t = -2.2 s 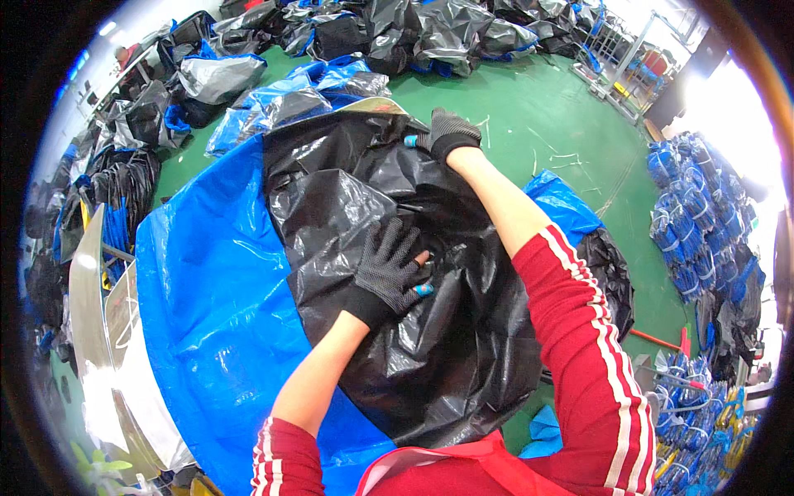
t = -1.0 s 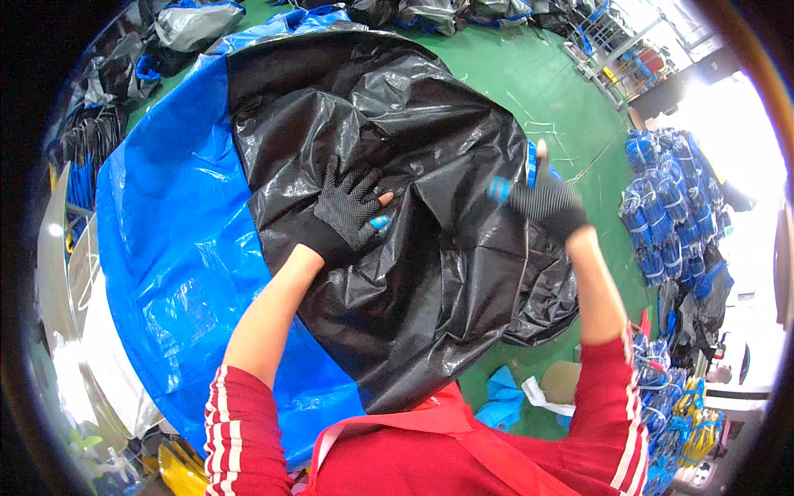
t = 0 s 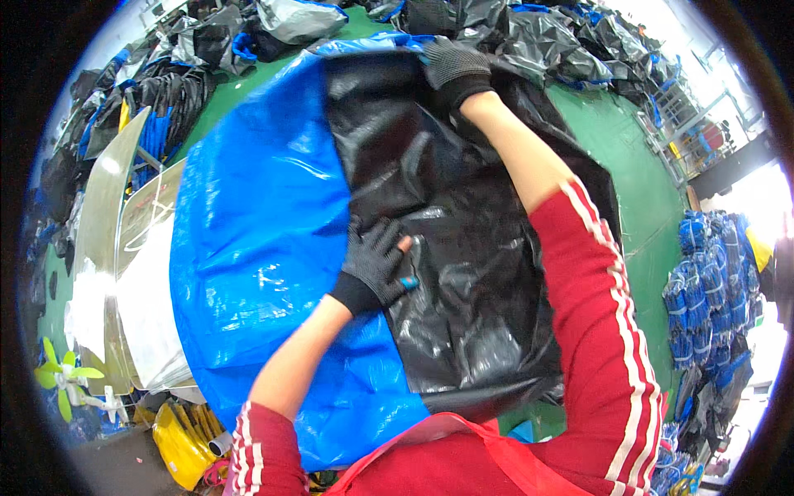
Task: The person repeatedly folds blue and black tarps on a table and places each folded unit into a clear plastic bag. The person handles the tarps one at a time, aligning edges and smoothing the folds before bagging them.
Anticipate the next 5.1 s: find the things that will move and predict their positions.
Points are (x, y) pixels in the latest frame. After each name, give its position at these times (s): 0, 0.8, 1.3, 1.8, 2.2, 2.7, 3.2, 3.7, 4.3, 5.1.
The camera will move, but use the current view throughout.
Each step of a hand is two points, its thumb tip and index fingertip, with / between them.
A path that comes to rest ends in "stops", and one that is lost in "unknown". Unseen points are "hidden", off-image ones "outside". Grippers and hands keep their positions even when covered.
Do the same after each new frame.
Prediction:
blue and black tarp bag: (366, 242) (363, 296) (361, 301) (366, 231) (387, 204) (364, 241) (362, 240) (346, 235) (345, 215) (375, 233)
left hand: (411, 280)/(407, 239) (317, 286)/(313, 269) (173, 323)/(191, 308) (168, 254)/(167, 236) (199, 237)/(204, 223) (172, 243)/(177, 248) (172, 242)/(170, 239) (168, 241)/(167, 240) (409, 327)/(420, 279) (201, 201)/(207, 202)
right hand: (423, 67)/(429, 51) (488, 324)/(462, 306) (517, 339)/(499, 332) (597, 98)/(604, 68) (593, 181)/(604, 167) (596, 181)/(594, 189) (570, 108)/(579, 111) (443, 180)/(448, 172) (364, 28)/(366, 17) (487, 190)/(481, 166)

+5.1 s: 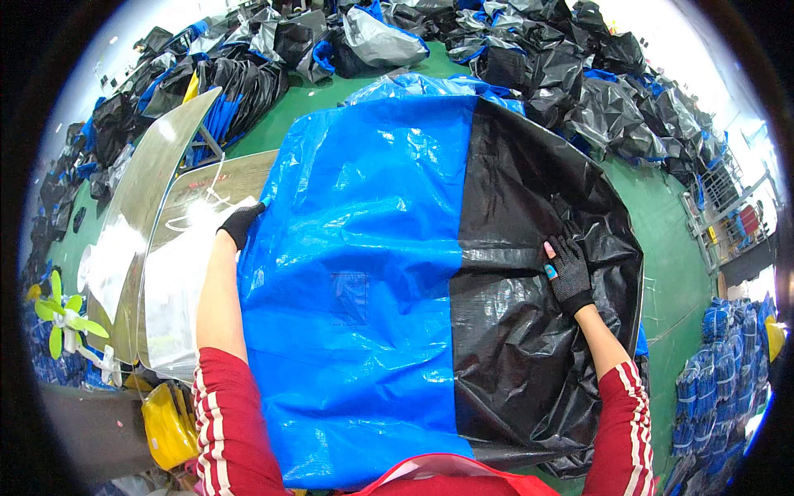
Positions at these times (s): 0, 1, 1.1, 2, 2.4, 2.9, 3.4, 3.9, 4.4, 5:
blue and black tarp bag: (434, 285) (416, 289) (416, 289) (433, 331) (426, 320) (450, 331) (457, 338) (499, 322) (476, 341) (474, 363)
left hand: (261, 203)/(266, 206) (346, 285)/(328, 242) (387, 307)/(383, 259) (397, 353)/(388, 309) (450, 339)/(446, 309) (429, 471)/(450, 443) (491, 366)/(501, 320) (578, 341)/(590, 291) (562, 361)/(585, 314) (523, 390)/(542, 370)
right hand: (547, 264)/(546, 240) (534, 179)/(544, 142) (525, 155)/(541, 107) (544, 384)/(535, 356) (517, 417)/(498, 397) (527, 416)/(521, 398) (517, 332)/(534, 296) (616, 303)/(620, 282) (594, 305)/(596, 286) (567, 332)/(571, 321)

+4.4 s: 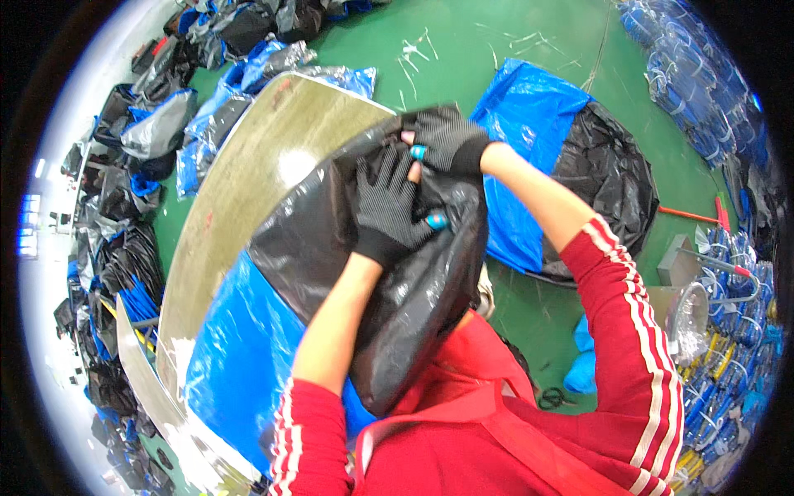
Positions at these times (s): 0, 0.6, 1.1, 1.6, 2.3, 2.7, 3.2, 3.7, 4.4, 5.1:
blue and black tarp bag: (335, 291) (341, 314) (344, 337) (315, 349) (340, 321) (339, 323) (334, 316) (345, 301) (304, 352) (330, 326)
left hand: (443, 220)/(418, 158) (416, 290)/(419, 254) (324, 388)/(327, 358) (271, 476)/(277, 473) (330, 334)/(292, 303) (289, 376)/(260, 350) (366, 303)/(330, 263) (408, 267)/(356, 223) (307, 346)/(286, 323) (250, 416)/(256, 405)
right hand: (407, 146)/(396, 126) (367, 223)/(370, 204) (368, 204)/(366, 195) (374, 178)/(367, 169) (376, 189)/(376, 173) (355, 282)/(326, 244) (354, 273)/(333, 243) (498, 146)/(491, 145) (336, 368)/(312, 343) (285, 340)/(267, 315)

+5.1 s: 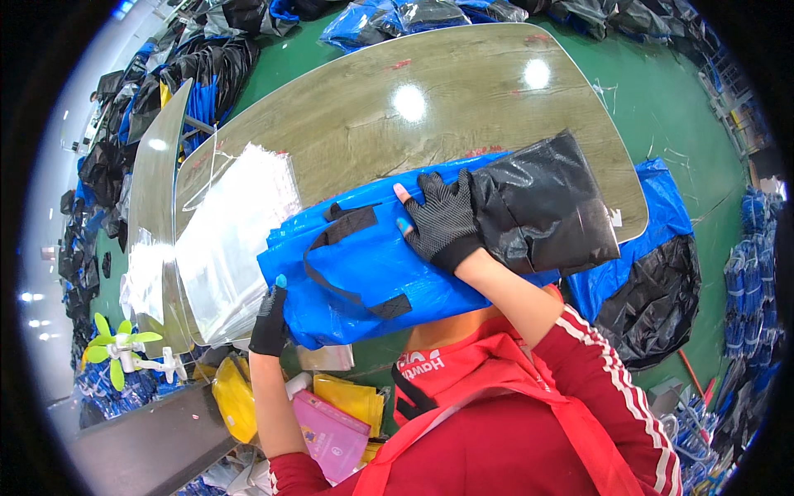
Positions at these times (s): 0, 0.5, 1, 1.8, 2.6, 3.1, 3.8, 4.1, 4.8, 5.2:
blue and black tarp bag: (434, 242) (442, 244) (520, 220) (529, 237) (521, 211) (554, 189) (526, 268) (434, 327) (436, 308) (435, 321)
clear plastic bag: hidden hidden hidden hidden (241, 248) (390, 208) (399, 201) (384, 205) (394, 198) (405, 217)
clear plastic bag: hidden hidden hidden hidden hidden (345, 201) (411, 156) stops
left hand: (278, 274)/(284, 267) (336, 241)/(341, 224) (573, 211)/(569, 203) (539, 179)/(546, 156) (253, 208)/(245, 212) (419, 239)/(415, 229) (405, 229)/(404, 222) (388, 267)/(396, 245) (353, 274)/(330, 256) (338, 271)/(340, 257)
right hand: (403, 221)/(402, 185) (438, 278)/(436, 243) (475, 338)/(461, 314) (557, 293)/(574, 253) (582, 246)/(572, 234) (623, 232)/(620, 226) (591, 269)/(580, 262) (529, 212)/(520, 219) (482, 221)/(488, 224) (487, 235)/(484, 238)

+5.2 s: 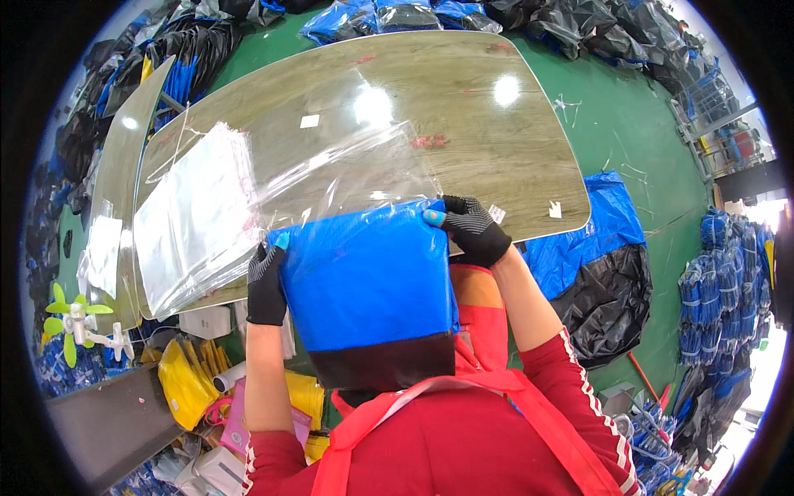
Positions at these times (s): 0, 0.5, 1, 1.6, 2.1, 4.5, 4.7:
blue and black tarp bag: (370, 295) (379, 289) (384, 286) (396, 296) (397, 298) (411, 181) (449, 139)
clear plastic bag: (347, 192) (360, 191) (359, 193) (385, 190) (397, 241) (387, 144) (423, 106)
left hand: (280, 240)/(285, 230) (307, 250)/(299, 236) (308, 253)/(305, 238) (327, 259)/(326, 246) (355, 317)/(346, 293) (396, 270)/(389, 257) (413, 253)/(411, 227)
right hand: (423, 213)/(421, 217) (447, 203)/(442, 212) (447, 197)/(439, 198) (486, 218)/(468, 219) (456, 324)/(459, 302) (517, 282)/(499, 227) (530, 218)/(524, 189)

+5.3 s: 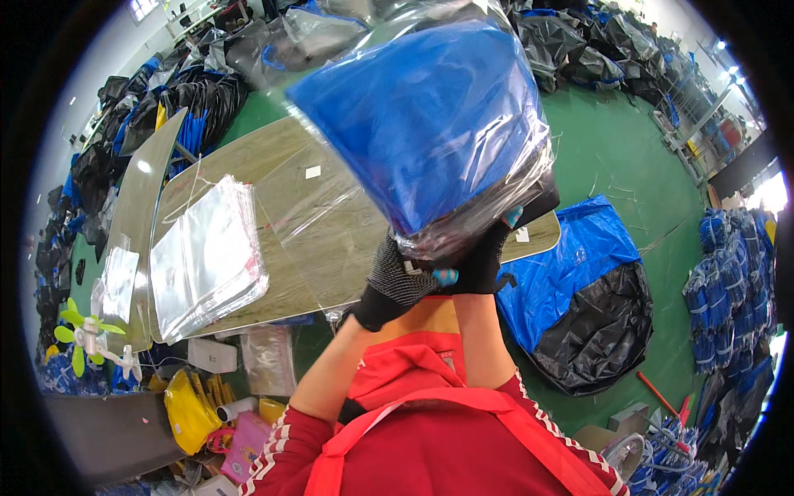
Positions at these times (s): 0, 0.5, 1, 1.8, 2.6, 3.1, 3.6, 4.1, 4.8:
blue and black tarp bag: (428, 136) (401, 160) (398, 176) (384, 250) (387, 303) (379, 302) (376, 301) (371, 290) (362, 323)
clear plastic bag: (409, 124) (379, 171) (391, 205) (379, 198) (382, 275) (373, 273) (373, 276) (371, 286) (363, 317)
thin adhesive backing strip: hidden hidden hidden hidden hidden (335, 189) (502, 105) (428, 165) (428, 165)
left hand: (440, 257)/(420, 211) (395, 290)/(386, 241) (303, 185)/(286, 151) (167, 145)/(196, 134) (316, 206)/(324, 200) (312, 214)/(322, 204) (291, 200)/(308, 201) (278, 250)/(292, 246) (279, 293)/(271, 271)
right hand: (515, 216)/(483, 190) (468, 219)/(494, 136) (515, 148)/(494, 139) (638, 94)/(579, 92) (362, 155)/(368, 150) (334, 198)/(328, 186) (508, 83)/(508, 91) (457, 220)/(442, 221) (521, 288)/(533, 276)

